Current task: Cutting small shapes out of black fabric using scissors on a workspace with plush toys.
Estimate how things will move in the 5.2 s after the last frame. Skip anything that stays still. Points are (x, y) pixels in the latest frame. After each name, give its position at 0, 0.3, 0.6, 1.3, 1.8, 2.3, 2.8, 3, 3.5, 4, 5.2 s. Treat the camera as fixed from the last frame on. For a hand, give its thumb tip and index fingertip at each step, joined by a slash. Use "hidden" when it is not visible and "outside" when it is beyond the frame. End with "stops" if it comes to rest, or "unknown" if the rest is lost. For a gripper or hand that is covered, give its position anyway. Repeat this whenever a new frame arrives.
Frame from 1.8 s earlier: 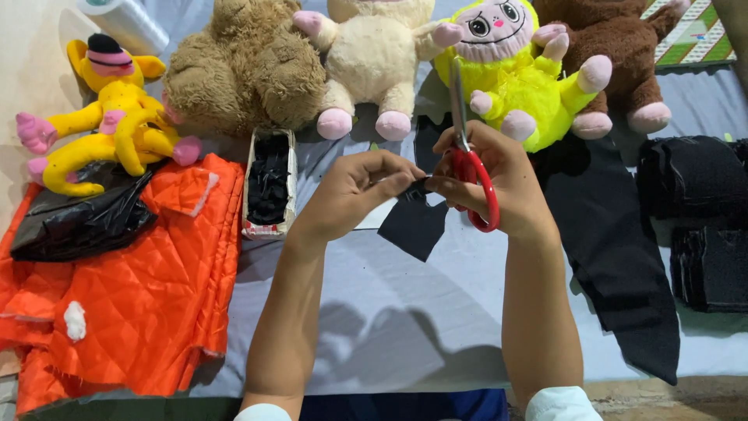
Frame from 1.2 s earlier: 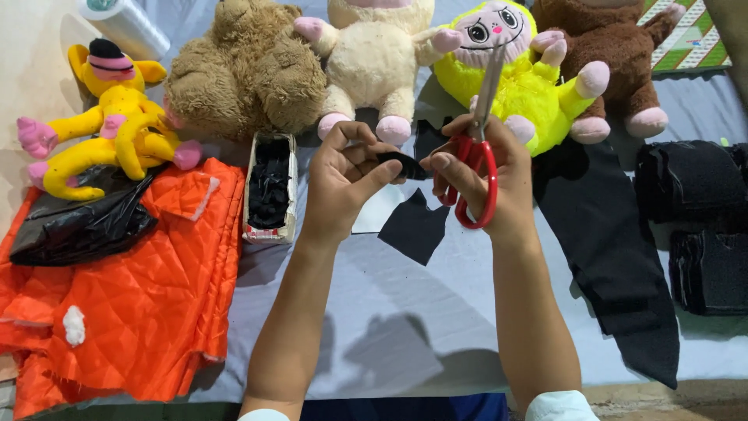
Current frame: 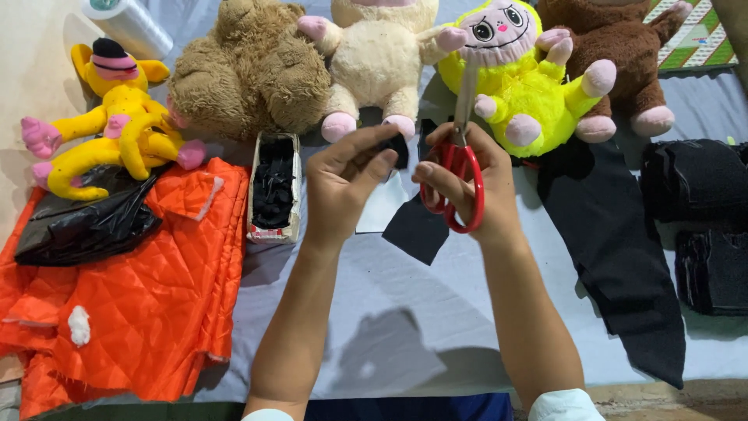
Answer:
red-handled scissors: (459, 146) (459, 181) (449, 191) (429, 196) (429, 196) (430, 204) (432, 219) (434, 223) (435, 217) (439, 225) (483, 139)
small folded black fabric piece: (396, 150) (365, 131) (374, 135) (383, 135) (383, 136) (383, 151) (382, 173) (387, 183) (391, 171) (397, 188) (420, 167)
left hand: (391, 154)/(392, 128) (364, 150)/(355, 112) (379, 160)/(366, 110) (390, 162)/(380, 113) (388, 164)/(378, 115) (383, 175)/(383, 125) (378, 193)/(392, 147) (377, 206)/(396, 161) (392, 200)/(405, 144) (387, 215)/(414, 167) (409, 193)/(423, 147)
right hand: (416, 165)/(426, 138) (450, 191)/(435, 195) (432, 207)/(423, 204) (413, 211)/(407, 206) (412, 211)/(406, 201) (415, 221)/(411, 214) (415, 234)/(408, 226) (419, 244)/(409, 226) (418, 237)/(408, 221) (420, 249)/(407, 227) (439, 167)/(453, 129)

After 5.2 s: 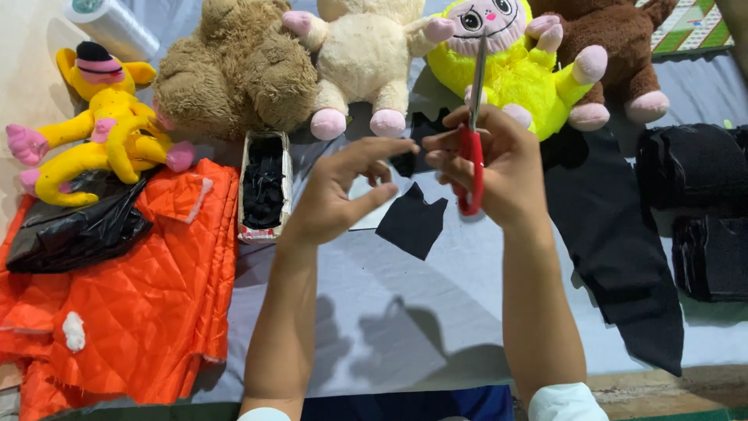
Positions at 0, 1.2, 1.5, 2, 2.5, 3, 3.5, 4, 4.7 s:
red-handled scissors: (471, 131) (505, 123) (509, 122) (501, 122) (499, 123) (455, 161) (452, 151) (454, 150) (419, 171)
small folded black fabric piece: (408, 161) (469, 137) (472, 138) (465, 137) (463, 137) (422, 177) (421, 175) (419, 180) (352, 124)
left hand: (397, 188)/(410, 141) (391, 225)/(387, 230) (387, 211)/(385, 212) (265, 167)/(270, 168) (265, 167)/(269, 162) (432, 197)/(435, 193) (412, 166)/(414, 171) (408, 174)/(414, 161) (341, 134)/(337, 121)
right hand: (427, 161)/(441, 122) (468, 143)/(484, 110) (473, 142)/(488, 110) (465, 144)/(479, 114) (462, 145)/(478, 112) (428, 198)/(428, 160) (427, 185)/(425, 148) (427, 185)/(425, 147) (408, 170)/(381, 171)

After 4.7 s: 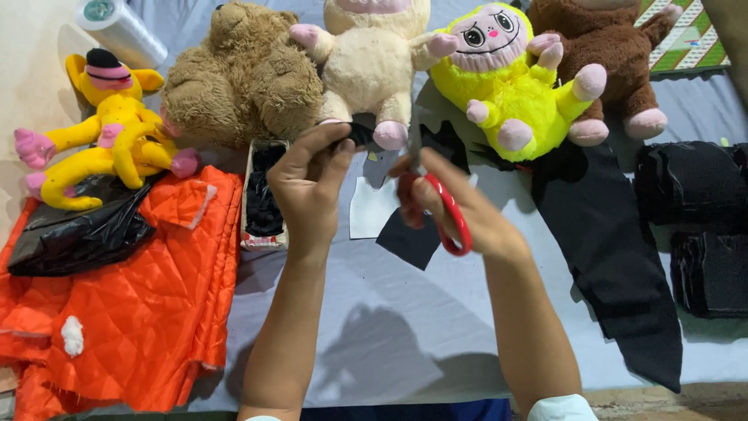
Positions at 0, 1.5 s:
red-handled scissors: (424, 181) (387, 191)
right hand: (413, 180)/(386, 180) (367, 192)/(366, 195)

